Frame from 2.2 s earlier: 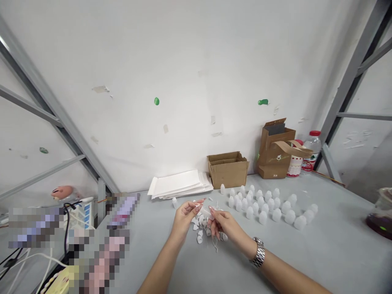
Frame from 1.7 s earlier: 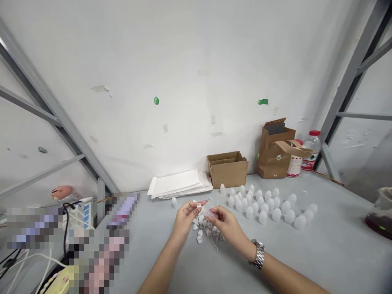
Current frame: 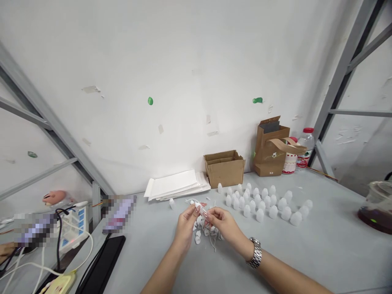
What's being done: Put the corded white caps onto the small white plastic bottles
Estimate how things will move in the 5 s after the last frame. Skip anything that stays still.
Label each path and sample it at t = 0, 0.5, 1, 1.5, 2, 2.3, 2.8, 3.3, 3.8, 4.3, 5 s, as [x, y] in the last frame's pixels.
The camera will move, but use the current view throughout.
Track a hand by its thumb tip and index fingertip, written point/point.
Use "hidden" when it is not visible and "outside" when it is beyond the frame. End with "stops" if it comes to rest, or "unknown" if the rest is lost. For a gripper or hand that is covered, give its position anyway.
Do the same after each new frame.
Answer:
right hand: [205, 213]/[206, 219] [203, 217]/[203, 224] [200, 219]/[201, 224] [203, 216]/[206, 227] [202, 218]/[204, 225] [203, 216]/[206, 225] [202, 218]/[206, 225] [203, 216]/[205, 223] [204, 216]/[206, 224] [204, 216]/[203, 226] [205, 217]/[202, 227]

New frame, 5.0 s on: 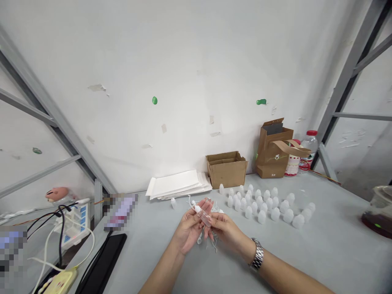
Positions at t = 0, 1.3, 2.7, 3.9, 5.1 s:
left hand: [202, 212]/[205, 200] [198, 207]/[198, 201] [200, 207]/[201, 205] [194, 204]/[196, 199] [193, 203]/[195, 203]

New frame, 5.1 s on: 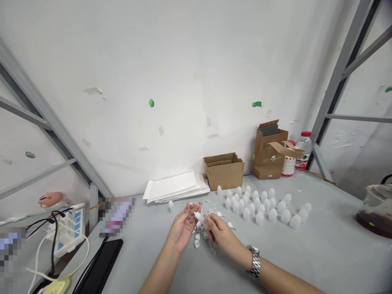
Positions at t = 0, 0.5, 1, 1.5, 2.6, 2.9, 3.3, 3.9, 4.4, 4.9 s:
small white plastic bottle: [203, 220] [204, 221] [205, 216] [150, 221] [163, 214] stops
corded white cap: [198, 216] [199, 216] [201, 212] [149, 218] [162, 210] stops
small white plastic bottle: [228, 203] [228, 203] [228, 203] [229, 203] [199, 262] [196, 262] [197, 243] [208, 214] stops
left hand: [191, 206]/[193, 206] [194, 208]/[197, 208] [196, 207]/[202, 205] [156, 218]/[154, 216] [194, 213]/[190, 215] [195, 211]/[192, 205] [191, 209]/[193, 209] [191, 208]/[191, 206] [193, 207]/[193, 207] [191, 205]/[191, 207]
right hand: [205, 216]/[209, 230] [206, 217]/[209, 229] [208, 213]/[208, 225] [226, 195]/[228, 196] [199, 274]/[194, 267] [196, 275]/[191, 265] [197, 250]/[190, 240] [206, 217]/[203, 209] [206, 217]/[202, 211] [204, 217]/[204, 219]

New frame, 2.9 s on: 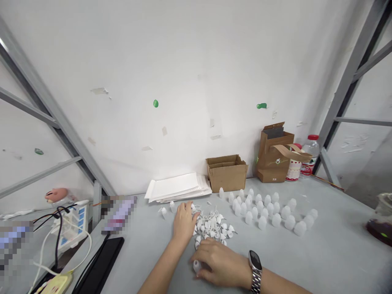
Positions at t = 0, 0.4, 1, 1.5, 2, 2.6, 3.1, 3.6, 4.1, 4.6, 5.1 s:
small white plastic bottle: [197, 265] [198, 246] [210, 217] [209, 217] [208, 216] [203, 219] [204, 222] [204, 221] [202, 226] [207, 221] [203, 221]
left hand: [196, 212]/[194, 207] [192, 210]/[194, 211] [193, 210]/[193, 207] [194, 209]/[194, 208] [192, 206]/[193, 208] [192, 208]/[193, 210] [198, 213]/[199, 213] [198, 213]/[199, 204] [199, 217]/[203, 211] stops
right hand: [196, 279]/[191, 268] [198, 254]/[191, 242] [207, 220]/[204, 212] [207, 219]/[204, 213] [206, 220]/[206, 221] [201, 226]/[204, 234] [200, 226]/[205, 233] [201, 225]/[204, 230] [203, 228]/[203, 241] [205, 224]/[206, 229] [203, 223]/[203, 229]

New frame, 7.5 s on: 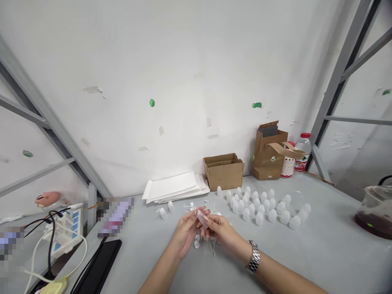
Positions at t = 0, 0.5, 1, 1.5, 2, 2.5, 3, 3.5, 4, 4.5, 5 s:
small white plastic bottle: [202, 219] [211, 200] [208, 202] [207, 204] [206, 208] [206, 211] [201, 219] stops
corded white cap: hidden hidden hidden [196, 226] [193, 211] [192, 211] [194, 214] stops
left hand: [198, 210]/[206, 209] [202, 238]/[194, 236] [199, 234]/[197, 226] [199, 234]/[199, 231] [195, 210]/[194, 206] [189, 208]/[191, 205] [196, 210]/[200, 213] [198, 212]/[203, 213] [194, 208]/[202, 208] [197, 212]/[203, 210] [197, 212]/[202, 209]
right hand: [204, 217]/[202, 229] [214, 202]/[208, 210] [213, 204]/[207, 213] [212, 205]/[208, 215] [206, 213]/[206, 217] [205, 214]/[207, 217] [202, 224]/[203, 222] [201, 226]/[202, 227] [202, 224]/[202, 224] [203, 225]/[203, 225] [205, 225]/[201, 222]

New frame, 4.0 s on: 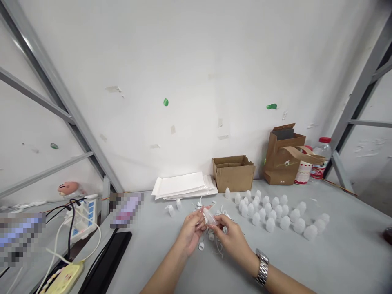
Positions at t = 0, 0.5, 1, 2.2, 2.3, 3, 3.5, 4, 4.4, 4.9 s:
left hand: [203, 208]/[211, 208] [206, 212]/[211, 210] [206, 212]/[211, 209] [199, 208]/[201, 207] [199, 208]/[202, 207] [203, 209]/[207, 209] [202, 211]/[201, 204] [202, 209]/[203, 206] [202, 209]/[201, 205] [206, 214]/[206, 205]

